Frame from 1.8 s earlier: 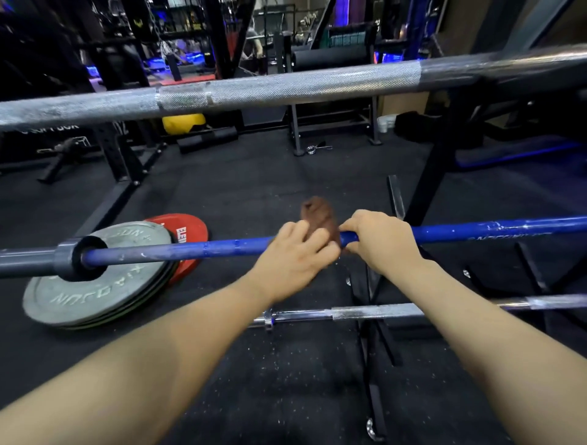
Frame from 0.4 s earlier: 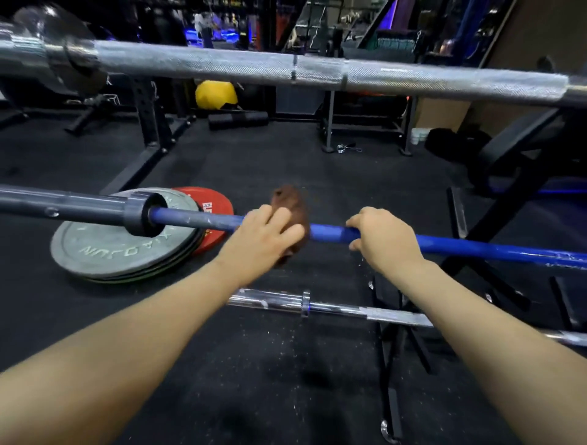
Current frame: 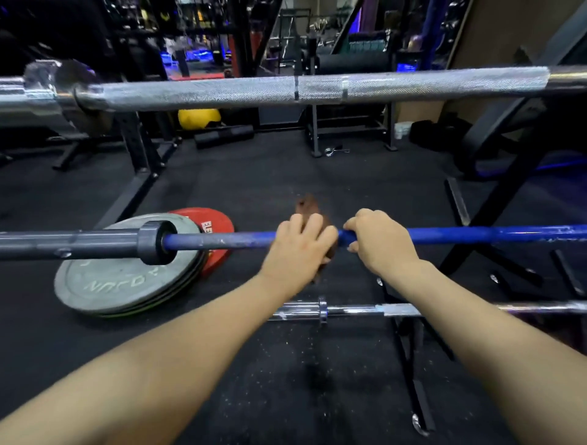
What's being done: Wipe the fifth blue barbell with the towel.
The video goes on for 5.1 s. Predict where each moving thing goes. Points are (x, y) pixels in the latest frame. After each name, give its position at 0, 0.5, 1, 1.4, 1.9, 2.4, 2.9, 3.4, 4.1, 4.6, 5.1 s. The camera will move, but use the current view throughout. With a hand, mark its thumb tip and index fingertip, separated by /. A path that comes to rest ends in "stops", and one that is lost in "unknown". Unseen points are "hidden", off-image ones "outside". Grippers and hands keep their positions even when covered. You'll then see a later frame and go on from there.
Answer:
brown towel: (311, 225) (245, 240) (221, 245) (298, 232) (300, 219) (279, 223) (244, 228) (210, 241) (234, 227) (205, 231) (197, 241)
left hand: (315, 263)/(318, 236) (244, 265)/(239, 234) (221, 264)/(215, 234) (292, 264)/(298, 234) (303, 245)/(302, 241) (274, 248)/(279, 247) (241, 250)/(248, 243) (212, 260)/(208, 234) (251, 265)/(242, 243) (221, 264)/(208, 236) (198, 264)/(190, 237)
right hand: (356, 239)/(349, 230) (331, 241)/(328, 230) (322, 237)/(326, 223) (322, 237)/(329, 227) (326, 232)/(330, 227) (320, 235)/(327, 226) (321, 235)/(327, 226) (322, 236)/(327, 228) (321, 236)/(327, 226) (322, 236)/(327, 227) (315, 240)/(320, 232)

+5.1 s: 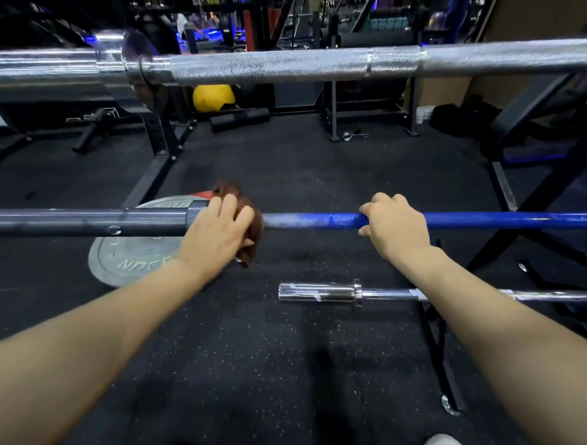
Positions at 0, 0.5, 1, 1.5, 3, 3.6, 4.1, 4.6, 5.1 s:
brown towel: (242, 221) (271, 217) (337, 204) (314, 232) (299, 215) (271, 218) (231, 219) (229, 219) (191, 232)
left hand: (242, 244)/(236, 216) (272, 232)/(272, 218) (347, 228)/(353, 222) (301, 197)/(295, 196) (207, 245)/(207, 206) (209, 245)/(206, 207) (210, 244)/(205, 207) (173, 237)/(177, 209) (158, 221)/(171, 196)
right hand: (362, 222)/(366, 214) (365, 222)/(366, 211) (378, 217)/(369, 215) (308, 194)/(304, 232) (312, 264)/(310, 211) (280, 255)/(283, 206) (229, 240)/(235, 201) (230, 243)/(233, 211) (171, 205)/(186, 195)

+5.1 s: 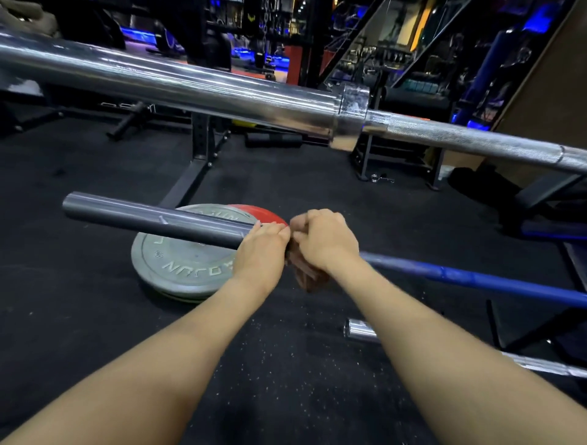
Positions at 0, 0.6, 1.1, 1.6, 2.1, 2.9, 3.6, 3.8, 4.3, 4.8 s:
brown towel: (307, 259) (312, 257) (318, 255) (320, 237) (317, 240) (316, 238) (312, 248) (314, 251) (295, 251) (280, 248)
left hand: (281, 242)/(293, 220) (288, 249)/(289, 232) (289, 253)/(289, 229) (284, 254)/(291, 227) (284, 262)/(281, 242) (278, 258)/(289, 226) (257, 252)/(268, 232) (261, 252)/(274, 231) (241, 246)/(248, 216) (241, 241)/(246, 217)
right hand: (296, 230)/(305, 221) (315, 261)/(315, 223) (322, 252)/(319, 219) (324, 220)/(323, 209) (303, 215)/(316, 220) (308, 213)/(319, 217) (303, 253)/(322, 217) (305, 257)/(323, 215) (285, 249)/(290, 218) (269, 250)/(285, 213)

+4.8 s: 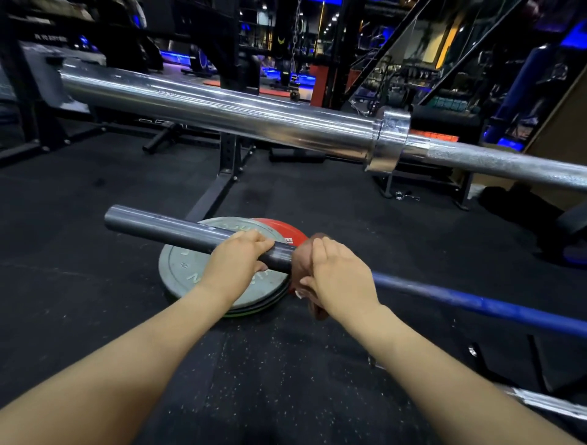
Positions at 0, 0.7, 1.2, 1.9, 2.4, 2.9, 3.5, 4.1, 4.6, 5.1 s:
brown towel: (307, 270) (312, 267) (298, 264) (290, 258) (328, 262) (263, 242) (198, 225) (210, 232) (142, 214) (148, 214)
left hand: (267, 260)/(273, 236) (318, 271)/(309, 235) (298, 275)/(314, 243) (285, 276)/(300, 237) (324, 283)/(334, 241) (252, 267)/(263, 238) (188, 246)/(199, 224) (197, 253)/(214, 221) (125, 235)/(141, 207) (137, 230)/(151, 211)
right hand: (296, 272)/(313, 234) (316, 291)/(330, 248) (345, 294)/(348, 252) (342, 290)/(351, 243) (343, 291)/(350, 247) (318, 270)/(320, 233) (297, 254)/(294, 243) (263, 247)/(261, 238) (265, 250)/(262, 237) (268, 246)/(263, 238)

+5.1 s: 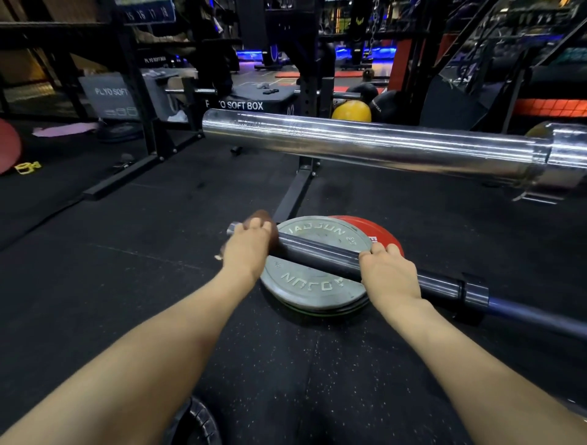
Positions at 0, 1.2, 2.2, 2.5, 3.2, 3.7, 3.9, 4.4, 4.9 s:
brown towel: (260, 230) (435, 272) (294, 239) (348, 253) (249, 229) (225, 239) (242, 232) (392, 260) (452, 281)
left hand: (253, 246)/(262, 227) (444, 288)/(454, 260) (291, 257)/(296, 232) (347, 275)/(353, 235) (245, 248)/(247, 219) (225, 253)/(216, 238) (251, 250)/(239, 227) (395, 284)/(390, 243) (440, 293)/(452, 256)
right hand: (375, 266)/(367, 256) (456, 312)/(458, 287) (456, 314)/(461, 285) (378, 287)/(378, 258) (362, 270)/(358, 253) (361, 265)/(357, 252) (365, 270)/(360, 250) (461, 322)/(471, 276) (466, 304)/(466, 289)

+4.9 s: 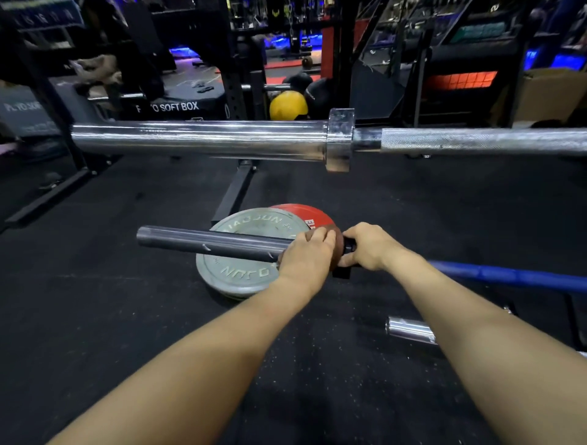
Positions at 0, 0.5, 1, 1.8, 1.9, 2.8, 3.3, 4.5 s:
brown towel: (330, 246) (308, 247) (282, 241) (301, 247) (298, 247) (183, 234) (145, 229) (276, 258)
left hand: (321, 258)/(329, 225) (310, 251)/(321, 225) (278, 250)/(287, 225) (298, 267)/(305, 229) (288, 263)/(300, 233) (173, 245)/(179, 220) (145, 251)/(136, 224) (250, 237)/(278, 238)
right hand: (338, 263)/(341, 251) (337, 265)/(343, 251) (337, 263)/(342, 240) (343, 262)/(344, 253) (341, 256)/(337, 250) (271, 250)/(261, 230) (273, 248)/(265, 231) (268, 253)/(272, 226)

